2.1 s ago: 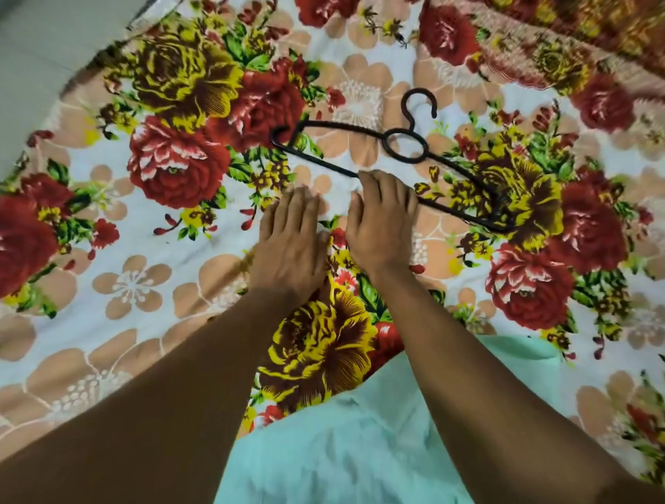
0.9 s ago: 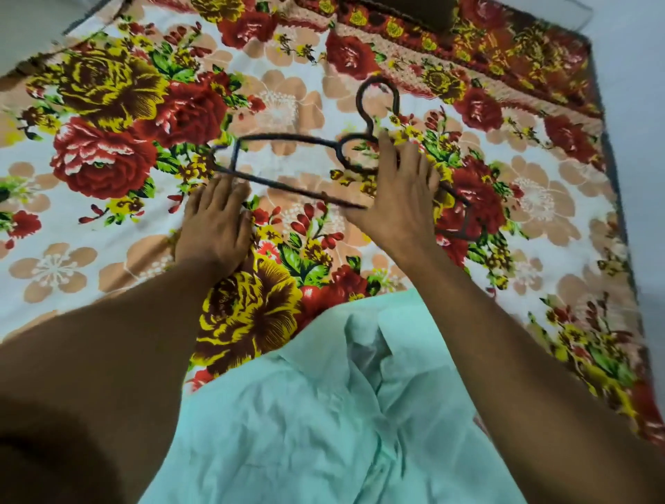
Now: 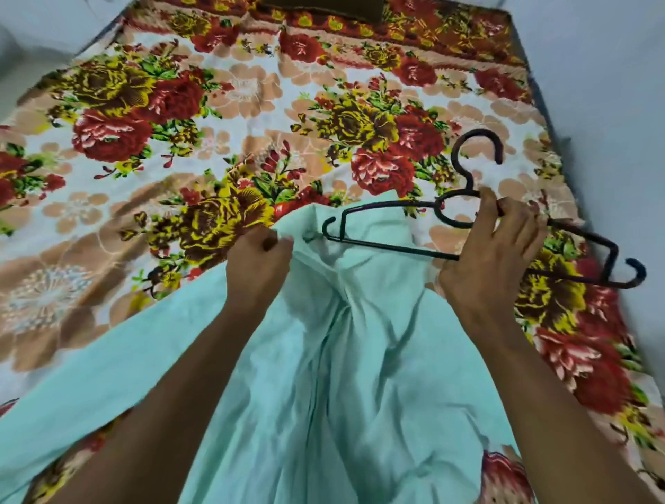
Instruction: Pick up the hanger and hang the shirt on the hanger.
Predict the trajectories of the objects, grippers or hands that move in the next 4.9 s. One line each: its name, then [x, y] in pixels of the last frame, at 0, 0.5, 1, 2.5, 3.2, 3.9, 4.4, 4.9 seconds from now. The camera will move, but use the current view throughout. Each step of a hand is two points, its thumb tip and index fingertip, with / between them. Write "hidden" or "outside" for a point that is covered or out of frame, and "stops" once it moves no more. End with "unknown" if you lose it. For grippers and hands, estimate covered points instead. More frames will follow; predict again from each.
black plastic hanger: [462, 223] [321, 240] [332, 288] [287, 228] [327, 262] [317, 273] [374, 201] hidden
mint green button-up shirt: [332, 379] [314, 405] [314, 410] [313, 402] [315, 404] [305, 413] [301, 467] hidden
left hand: [289, 239]/[282, 256] [300, 244]/[294, 261] [310, 267]/[298, 249] [286, 228]/[288, 222] [322, 271]/[334, 267] [264, 277]/[259, 251] [64, 181]/[147, 121] unknown
right hand: [458, 262]/[488, 194] [328, 277]/[319, 198] [344, 300]/[307, 245] [350, 253]/[345, 255] [372, 248]/[369, 256] [378, 294]/[375, 281] [519, 254]/[543, 235] unknown

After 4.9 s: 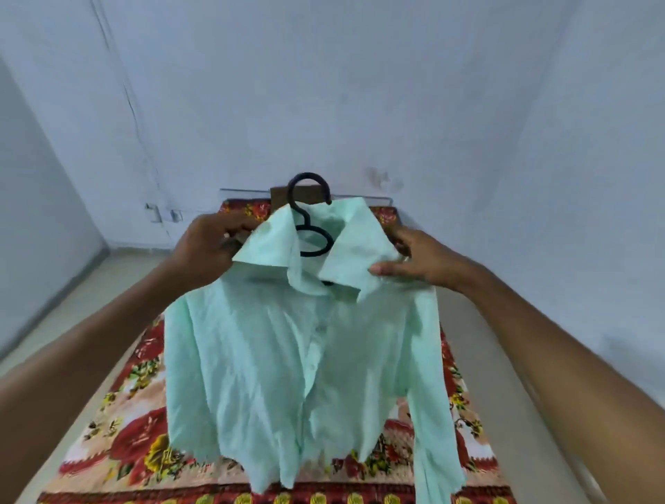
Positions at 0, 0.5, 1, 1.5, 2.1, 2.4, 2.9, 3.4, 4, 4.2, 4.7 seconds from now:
black plastic hanger: [313, 253] [386, 208] [383, 147] [382, 152] [426, 103] [447, 92] [525, 122] [585, 151] [632, 148] [660, 154] [641, 176]
mint green button-up shirt: [310, 364] [388, 388] [390, 457] [369, 491] [411, 503] outside outside outside outside outside outside
left hand: [244, 246]/[262, 234] [184, 218]/[196, 211] [131, 198]/[134, 179] [159, 163]/[113, 207] [120, 116]/[144, 119] [116, 121]/[136, 117] [197, 129]/[223, 113] [154, 170]/[190, 231] [166, 171]/[183, 179] [174, 170]/[212, 172] [243, 192]/[163, 276]
right hand: [371, 270]/[363, 241] [519, 227]/[535, 215] [579, 143]/[571, 117] [582, 159]/[600, 135] outside outside outside outside outside outside outside

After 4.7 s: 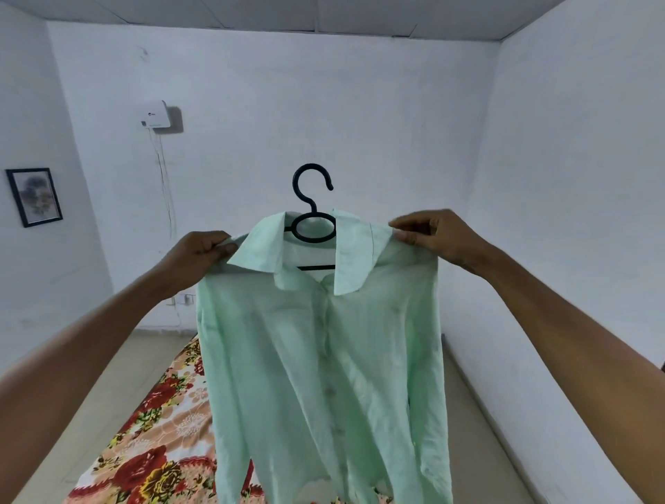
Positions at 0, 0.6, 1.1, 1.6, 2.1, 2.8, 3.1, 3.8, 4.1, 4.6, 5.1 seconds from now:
black plastic hanger: [314, 240] [292, 281] [283, 335] [291, 368] [300, 392] [300, 397] stops
mint green button-up shirt: [327, 369] [278, 400] [270, 426] [287, 435] [291, 450] [293, 448] [294, 444] [291, 449] [291, 455] [292, 460] [292, 454]
left hand: [233, 246]/[215, 260] [214, 285]/[211, 293] [223, 347]/[212, 349] [245, 377]/[248, 373] [262, 398]/[265, 394] [295, 384]/[290, 388] [297, 385]/[288, 392] [289, 381]/[286, 391] [285, 386]/[285, 389] [284, 383]/[284, 389] [282, 387]/[282, 397]
right hand: [398, 233]/[392, 229] [378, 300]/[384, 298] [345, 343]/[347, 340] [333, 371]/[336, 369] [333, 395]/[336, 391] [306, 379]/[318, 380] [314, 385]/[311, 385] [311, 385]/[310, 388] [314, 386]/[313, 383] [314, 389]/[313, 387] [327, 396]/[322, 395]

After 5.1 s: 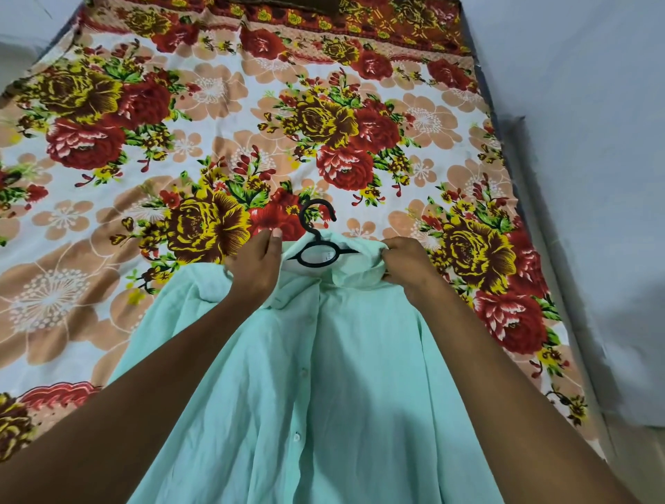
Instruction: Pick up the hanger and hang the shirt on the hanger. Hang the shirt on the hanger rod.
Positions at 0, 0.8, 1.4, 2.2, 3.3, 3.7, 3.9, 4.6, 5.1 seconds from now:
black plastic hanger: [318, 264] [320, 270] [322, 275] [319, 258] [330, 251] [384, 135] hidden hidden hidden
mint green button-up shirt: [306, 395] [305, 405] [304, 411] [305, 393] [308, 383] [345, 450] hidden hidden hidden
left hand: [274, 230]/[275, 254] [271, 234]/[275, 259] [278, 241]/[272, 269] [287, 240]/[274, 238] [293, 244]/[281, 223] [255, 112]/[205, 100] unknown
right hand: [386, 259]/[372, 252] [379, 280]/[374, 260] [342, 259]/[344, 260] [332, 235]/[336, 218] [355, 250]/[362, 247] [460, 119]/[462, 125] unknown

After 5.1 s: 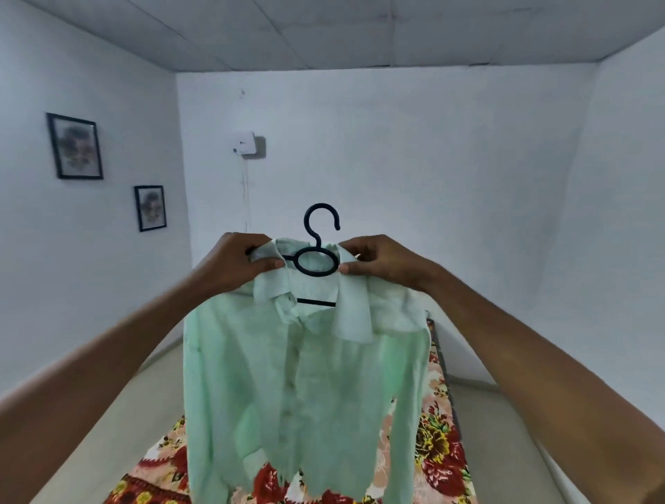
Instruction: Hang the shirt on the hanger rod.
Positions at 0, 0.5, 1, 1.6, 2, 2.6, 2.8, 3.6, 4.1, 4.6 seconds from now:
black plastic hanger: [316, 273] [160, 355] hidden hidden hidden hidden hidden hidden hidden hidden
mint green button-up shirt: [303, 385] outside hidden hidden hidden hidden hidden hidden hidden hidden
left hand: [281, 265]/[271, 264] [66, 374]/[62, 368] unknown
right hand: [341, 271]/[334, 256] [204, 332]/[210, 322] unknown

